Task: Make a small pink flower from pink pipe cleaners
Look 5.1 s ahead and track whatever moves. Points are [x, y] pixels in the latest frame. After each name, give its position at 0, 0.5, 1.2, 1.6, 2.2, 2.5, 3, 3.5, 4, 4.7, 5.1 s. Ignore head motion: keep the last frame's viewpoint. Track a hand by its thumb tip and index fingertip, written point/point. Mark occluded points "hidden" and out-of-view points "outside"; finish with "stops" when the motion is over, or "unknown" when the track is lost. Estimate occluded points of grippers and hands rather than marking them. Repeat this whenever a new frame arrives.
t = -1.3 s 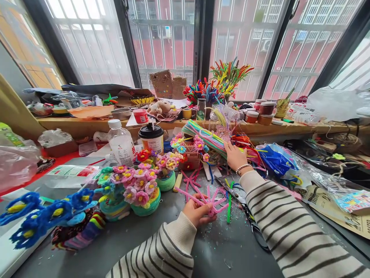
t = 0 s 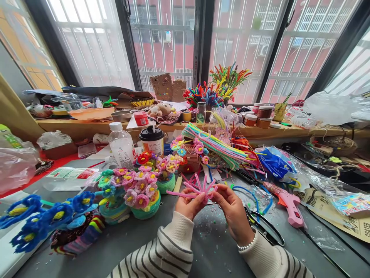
right hand: [215, 194]/[215, 190] [214, 195]/[212, 191] [215, 197]/[213, 193] [215, 199]/[210, 195] [212, 202]/[205, 198] [214, 201]/[210, 195] [214, 206]/[206, 199] [214, 204]/[206, 199] [213, 200]/[212, 203] stops

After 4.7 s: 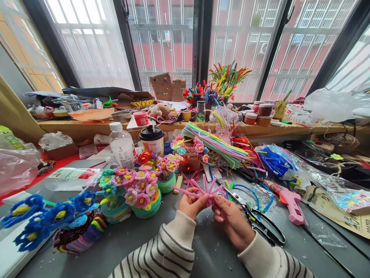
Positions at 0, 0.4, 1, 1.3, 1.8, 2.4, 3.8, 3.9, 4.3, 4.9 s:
left hand: [209, 195]/[197, 191] [208, 195]/[195, 191] [207, 194]/[195, 192] [207, 194]/[194, 192] [207, 193]/[195, 190] [207, 195]/[194, 190] [211, 196]/[194, 192] [211, 196]/[195, 192] [209, 196]/[196, 193] [207, 194]/[190, 193]
right hand: [216, 197]/[214, 201] [213, 197]/[211, 203] [218, 200]/[213, 195] [215, 201]/[210, 198] [212, 201]/[210, 200] [213, 202]/[211, 205] [216, 204]/[211, 200] [215, 205]/[211, 199] [214, 204]/[212, 207] [213, 198]/[212, 206]

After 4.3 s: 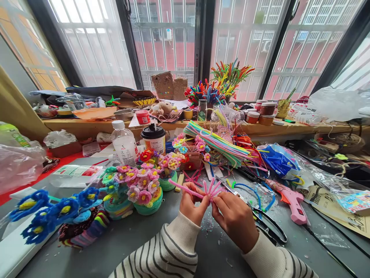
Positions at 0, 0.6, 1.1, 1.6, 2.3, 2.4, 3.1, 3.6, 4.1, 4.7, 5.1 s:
pink pipe cleaner bunch with one long stem: [208, 195] [206, 193] [207, 194] [208, 196] [210, 197] [210, 196] [211, 197] [213, 202] [214, 202] [214, 202] [217, 205]
left hand: [210, 194]/[198, 192] [208, 192]/[192, 191] [209, 193]/[192, 192] [210, 193]/[196, 195] [210, 195]/[197, 192] [210, 195]/[196, 192] [216, 200]/[203, 187] [220, 209]/[209, 194] [220, 207]/[209, 194] [219, 203]/[213, 205] [222, 210]/[216, 211]
right hand: [215, 203]/[213, 205] [214, 197]/[213, 204] [213, 198]/[213, 200] [215, 200]/[212, 201] [215, 198]/[213, 208] [214, 199]/[214, 209] [220, 194]/[217, 195] [220, 195]/[223, 205] [220, 199]/[218, 192] [220, 197]/[220, 200] [222, 199]/[225, 206]

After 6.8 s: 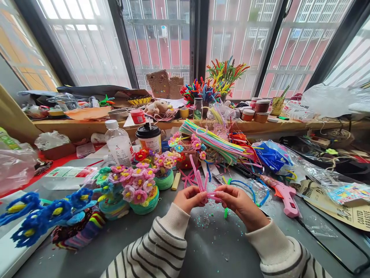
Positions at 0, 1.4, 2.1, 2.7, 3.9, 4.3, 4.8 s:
right hand: [218, 194]/[216, 194] [216, 194]/[215, 193] [214, 188]/[214, 187] [216, 191]/[212, 185] [216, 197]/[208, 194] [216, 198]/[213, 187] [215, 191]/[215, 195]

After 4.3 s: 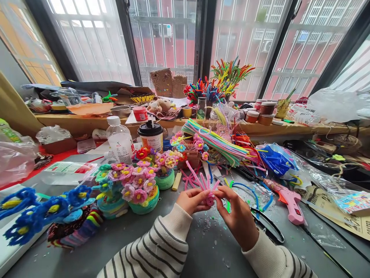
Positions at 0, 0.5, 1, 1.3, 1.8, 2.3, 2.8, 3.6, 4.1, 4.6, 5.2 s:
pink pipe cleaner bunch with one long stem: [209, 195] [210, 195] [208, 195] [209, 197] [209, 195] [208, 195] [209, 195] [211, 193] [218, 201] [209, 190] [207, 189]
left hand: [212, 192]/[208, 196] [212, 195]/[208, 197] [212, 198]/[208, 195] [212, 199]/[210, 196] [210, 197]/[206, 194] [211, 198]/[206, 194] [211, 197]/[206, 194] [210, 197]/[211, 196] [212, 199]/[221, 197] [212, 193]/[208, 193] [209, 194]/[209, 194]
right hand: [218, 201]/[216, 190] [218, 194]/[217, 198] [215, 195]/[210, 198] [215, 195]/[212, 200] [221, 193]/[219, 193] [219, 202]/[211, 197] [218, 202]/[210, 194] [214, 199]/[213, 202] [219, 198]/[218, 208] [219, 198]/[215, 189] [213, 197]/[210, 195]

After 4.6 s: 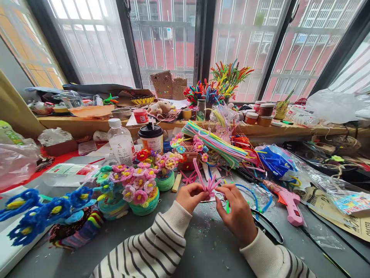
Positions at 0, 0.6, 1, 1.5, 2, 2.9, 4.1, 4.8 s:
pink pipe cleaner bunch with one long stem: [208, 191] [207, 190] [212, 191] [207, 191] [208, 193] [210, 197] [209, 196] [213, 197]
left hand: [211, 194]/[207, 194] [209, 195]/[208, 195] [206, 193]/[212, 194] [209, 193]/[208, 192] [209, 192]/[206, 190] [211, 197]/[206, 194] [214, 201]/[209, 198] [214, 202]/[207, 203]
right hand: [218, 199]/[215, 190] [212, 198]/[210, 196] [211, 197]/[208, 200] [211, 195]/[211, 198] [213, 193]/[212, 196] [215, 199]/[217, 204] [214, 196]/[213, 198] [216, 196]/[214, 199]

